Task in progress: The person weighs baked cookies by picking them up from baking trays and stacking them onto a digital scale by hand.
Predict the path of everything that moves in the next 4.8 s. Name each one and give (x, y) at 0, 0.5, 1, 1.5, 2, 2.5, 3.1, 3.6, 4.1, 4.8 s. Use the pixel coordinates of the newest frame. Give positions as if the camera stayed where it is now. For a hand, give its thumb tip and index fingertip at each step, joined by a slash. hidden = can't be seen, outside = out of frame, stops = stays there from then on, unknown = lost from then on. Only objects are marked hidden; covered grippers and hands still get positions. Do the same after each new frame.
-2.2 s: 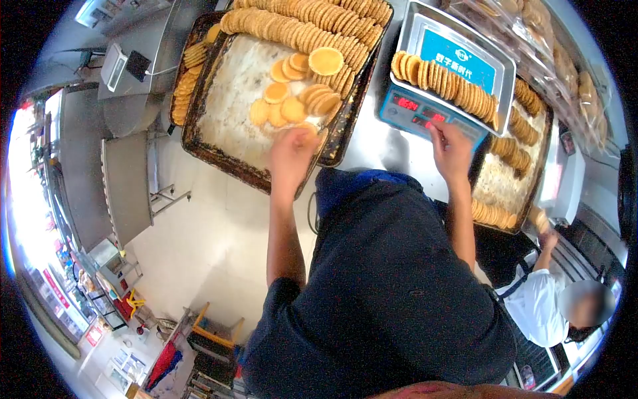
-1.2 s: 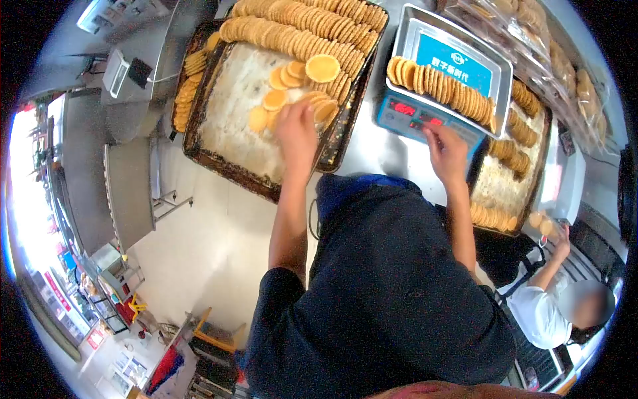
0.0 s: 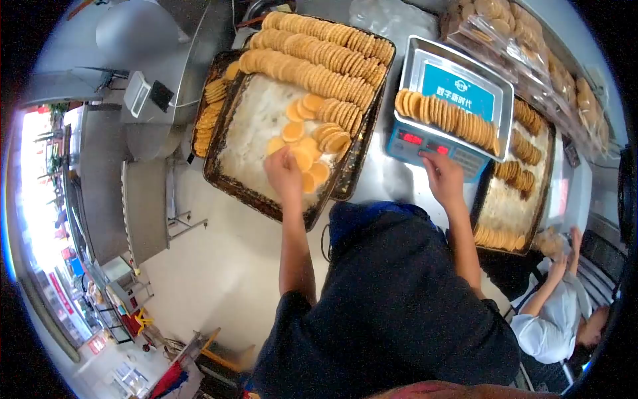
small handful of cookies: (308, 106) (308, 106) (308, 106) (308, 106) (308, 106) (308, 102) (309, 102) (335, 123) (478, 157) (497, 140)
left hand: (289, 152)/(284, 147) (299, 97)/(298, 94) (305, 82)/(304, 76) (312, 115)/(307, 108) (327, 116)/(318, 113) (324, 126)/(323, 104) (312, 102)/(301, 98) (334, 128)/(322, 115) (416, 170)/(414, 154) (412, 171)/(416, 167)
right hand: (424, 161)/(426, 157) (428, 161)/(429, 157) (425, 157)/(426, 153) (421, 160)/(422, 155) (420, 164)/(420, 159) (417, 164)/(418, 159) (420, 163)/(420, 159) (413, 163)/(411, 153) (477, 163)/(477, 155) (493, 153)/(499, 123)

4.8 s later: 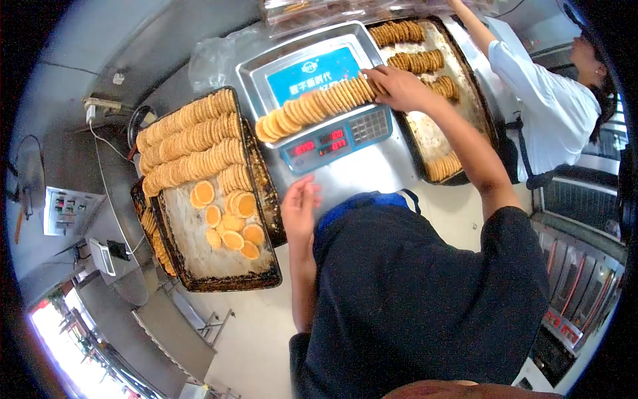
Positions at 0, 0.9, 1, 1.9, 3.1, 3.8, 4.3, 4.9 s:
long row of cookies: (317, 105) (317, 105) (317, 105) (319, 104) (324, 101) (413, 108) (451, 130) (447, 131)
left hand: (308, 185)/(312, 177) (307, 182)/(311, 176) (308, 182)/(312, 175) (294, 158)/(274, 147) (314, 124)/(294, 93) (405, 127)/(398, 95) (445, 145)/(438, 121) (442, 146)/(432, 121)
right hand: (379, 99)/(363, 69) (388, 95)/(380, 68) (389, 92)/(381, 68) (378, 106)/(358, 62) (353, 110)/(343, 78) (445, 116)/(440, 84) (470, 136)/(463, 112) (464, 139)/(458, 110)

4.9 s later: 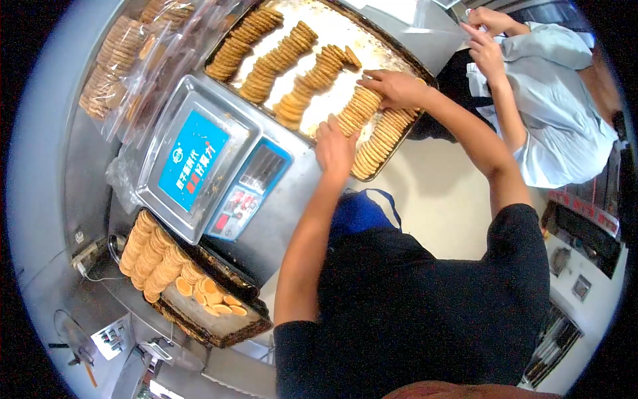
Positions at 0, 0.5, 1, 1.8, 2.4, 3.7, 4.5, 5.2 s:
long row of cookies: (359, 110) (359, 110) (359, 109) (360, 107) (343, 127) stops
short row of cookies: (192, 272) (192, 272) (192, 272) (192, 272) (192, 272) (192, 272) (190, 277) (192, 294)
small fanned stack of cookies: (207, 286) (207, 286) (207, 286) (207, 286) hidden (209, 287) (188, 283) hidden
left hand: (357, 136)/(330, 116) (355, 143)/(326, 117) (353, 145)/(325, 123) (351, 148)/(327, 124) (321, 189)/(313, 179) (212, 291)/(200, 291) (196, 278)/(180, 284) (207, 292)/(187, 291)
right hand: (384, 108)/(358, 80) (390, 104)/(360, 79) (390, 95)/(376, 62) (399, 81)/(375, 64) (383, 61)/(375, 52) (234, 276)/(229, 278) (206, 282)/(190, 276) (195, 288)/(188, 287)

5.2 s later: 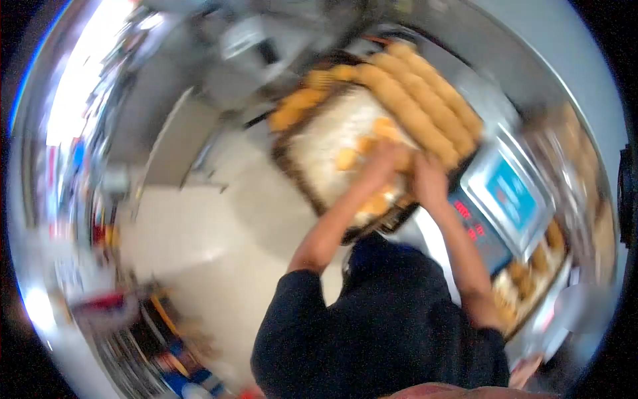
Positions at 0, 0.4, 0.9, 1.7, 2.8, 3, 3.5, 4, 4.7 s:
short row of cookies: (403, 159) (477, 191) (494, 198) (487, 190) stops
thick stack of cookies: hidden hidden hidden hidden hidden hidden (366, 166) (362, 164) (432, 186)
left hand: (394, 173)/(402, 149) (463, 196)/(486, 176) (481, 205)/(506, 183) (373, 182)/(366, 163) (373, 186)/(371, 170) (373, 184)/(373, 167) (369, 171)/(371, 159) (369, 174)/(369, 160) (396, 182)/(390, 162)
right hand: (417, 169)/(416, 159) (485, 208)/(493, 188) (494, 217)/(513, 197) (491, 212)/(511, 201) (510, 227)/(523, 220) (510, 226)/(523, 218) (507, 228)/(515, 220) (488, 223)/(491, 215) (431, 191)/(437, 175)

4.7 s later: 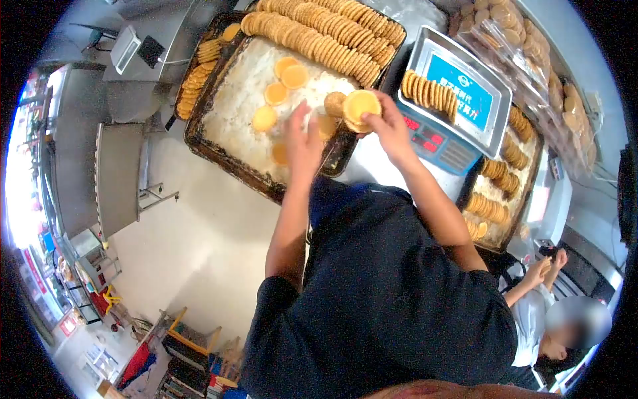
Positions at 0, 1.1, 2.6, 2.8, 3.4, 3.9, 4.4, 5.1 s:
thick stack of cookies: (361, 110) (371, 119) (370, 118) (381, 119) (362, 127) (371, 130) (368, 151) (408, 118)
left hand: (318, 119)/(304, 101) (318, 86)/(302, 69) (352, 115)/(352, 97) (295, 111)/(280, 97) (315, 120)/(320, 105) (376, 138)/(373, 120) (351, 124)/(378, 129) (416, 113)/(394, 91)
right hand: (361, 116)/(363, 96) (375, 113)/(369, 100) (374, 116)/(367, 102) (389, 112)/(379, 100) (364, 120)/(356, 109) (375, 122)/(361, 113) (374, 175)/(380, 128) (428, 137)/(423, 128)

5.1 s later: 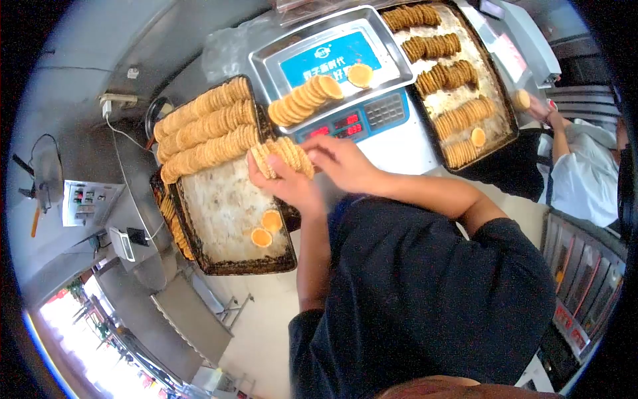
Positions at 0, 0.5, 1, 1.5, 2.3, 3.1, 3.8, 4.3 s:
short row of cookies: (304, 101) (304, 101) (299, 101) (286, 110) (295, 106) stops
thick stack of cookies: (282, 159) (353, 116) (390, 65) (352, 80) stops
pair of round cookies: (266, 229) (266, 229) (266, 229) (266, 229) (266, 229) (270, 220) (239, 185) (230, 199)
left hand: (277, 154)/(257, 151) (355, 148)/(312, 124) (368, 75)/(364, 66) (340, 97)/(335, 63) (323, 154)/(314, 146) (276, 225)/(266, 223) (244, 179)/(233, 177) (240, 156)/(228, 133)
right hand: (306, 158)/(301, 150) (350, 119)/(356, 93) (380, 71)/(404, 50) (346, 92)/(365, 58) (369, 92)/(380, 69) (352, 135)/(347, 129) (371, 132)/(367, 126) (361, 135)/(357, 129)

